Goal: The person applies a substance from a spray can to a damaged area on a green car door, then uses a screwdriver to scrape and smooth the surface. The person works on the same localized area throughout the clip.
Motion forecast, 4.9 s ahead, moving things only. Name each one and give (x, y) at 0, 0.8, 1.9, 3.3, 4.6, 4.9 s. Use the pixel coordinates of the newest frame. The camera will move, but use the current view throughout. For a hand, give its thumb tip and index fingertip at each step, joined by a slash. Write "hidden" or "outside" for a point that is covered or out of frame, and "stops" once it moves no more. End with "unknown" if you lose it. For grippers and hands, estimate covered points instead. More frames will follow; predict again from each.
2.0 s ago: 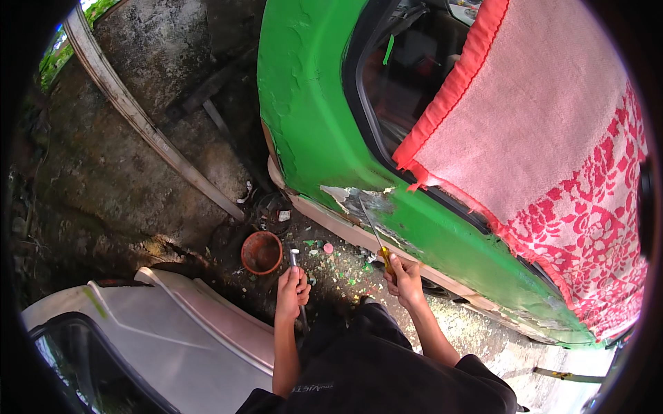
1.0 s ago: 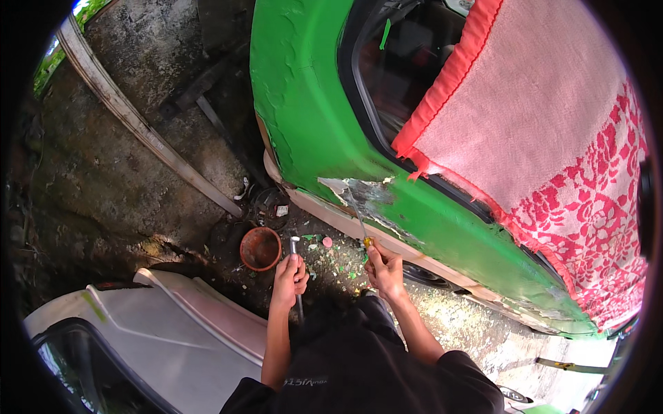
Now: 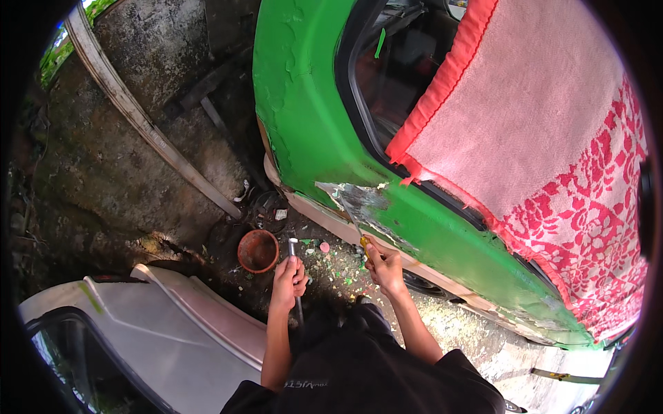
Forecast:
metal socket wrench: (295, 279) (295, 285) (302, 286) (306, 298) (315, 294) (310, 291)
left hand: (292, 254)/(298, 268) (292, 261)/(297, 275) (298, 263)/(304, 276) (300, 276)/(308, 289) (310, 271)/(317, 283) (304, 266)/(311, 279)

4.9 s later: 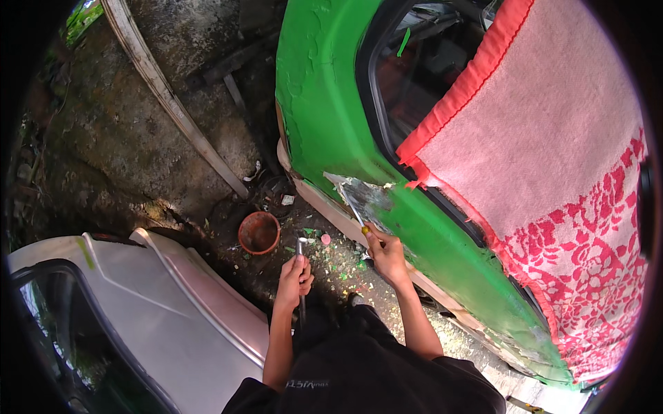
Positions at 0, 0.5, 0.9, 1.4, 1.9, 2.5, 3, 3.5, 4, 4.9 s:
yellow-handled screwdriver: (360, 220) (364, 225) (354, 223) (363, 232) (373, 231) (361, 227) stops
metal socket wrench: (301, 279) (282, 276) (289, 268) (285, 271) (288, 273) (291, 266) (287, 263) (283, 259) (280, 261) (276, 264)
left hand: (300, 254)/(305, 268) (281, 252)/(286, 266) (287, 243)/(291, 259) (286, 247)/(290, 262) (289, 249)/(292, 264) (292, 242)/(294, 257) unknown
right hand: (368, 235)/(365, 226) (378, 240)/(373, 230) (363, 240)/(359, 230) (368, 244)/(364, 234) (384, 254)/(382, 236) (375, 246)/(368, 235) (372, 248)/(368, 235) stops

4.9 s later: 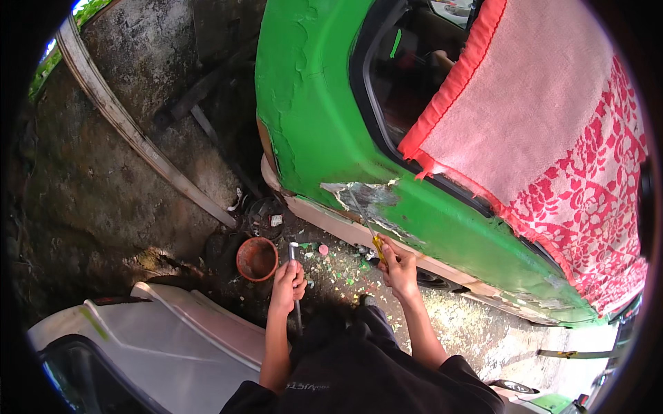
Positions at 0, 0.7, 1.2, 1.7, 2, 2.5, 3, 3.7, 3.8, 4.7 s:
yellow-handled screwdriver: (371, 229) (379, 234) (378, 228) (372, 224) (377, 224) (383, 229) (379, 229) (379, 224) (385, 227) (377, 222)
metal socket wrench: (295, 285) (297, 286) (301, 283) (304, 285) (300, 287) (304, 286) (308, 288) (309, 298) (308, 299) (309, 284)
left hand: (295, 259)/(299, 273) (295, 260)/(300, 274) (297, 258)/(303, 271) (301, 259)/(306, 272) (296, 262)/(301, 275) (301, 262)/(306, 275) (303, 263)/(309, 276) (303, 275)/(310, 288) (301, 276)/(308, 289) (303, 261)/(310, 274)
right hand: (386, 246)/(379, 236) (389, 246)/(383, 236) (392, 249)/(385, 239) (387, 236)/(380, 226) (395, 238)/(386, 231) (397, 244)/(387, 237) (395, 241)/(386, 234) (398, 245)/(389, 229) (402, 247)/(394, 232) (396, 243)/(386, 234)

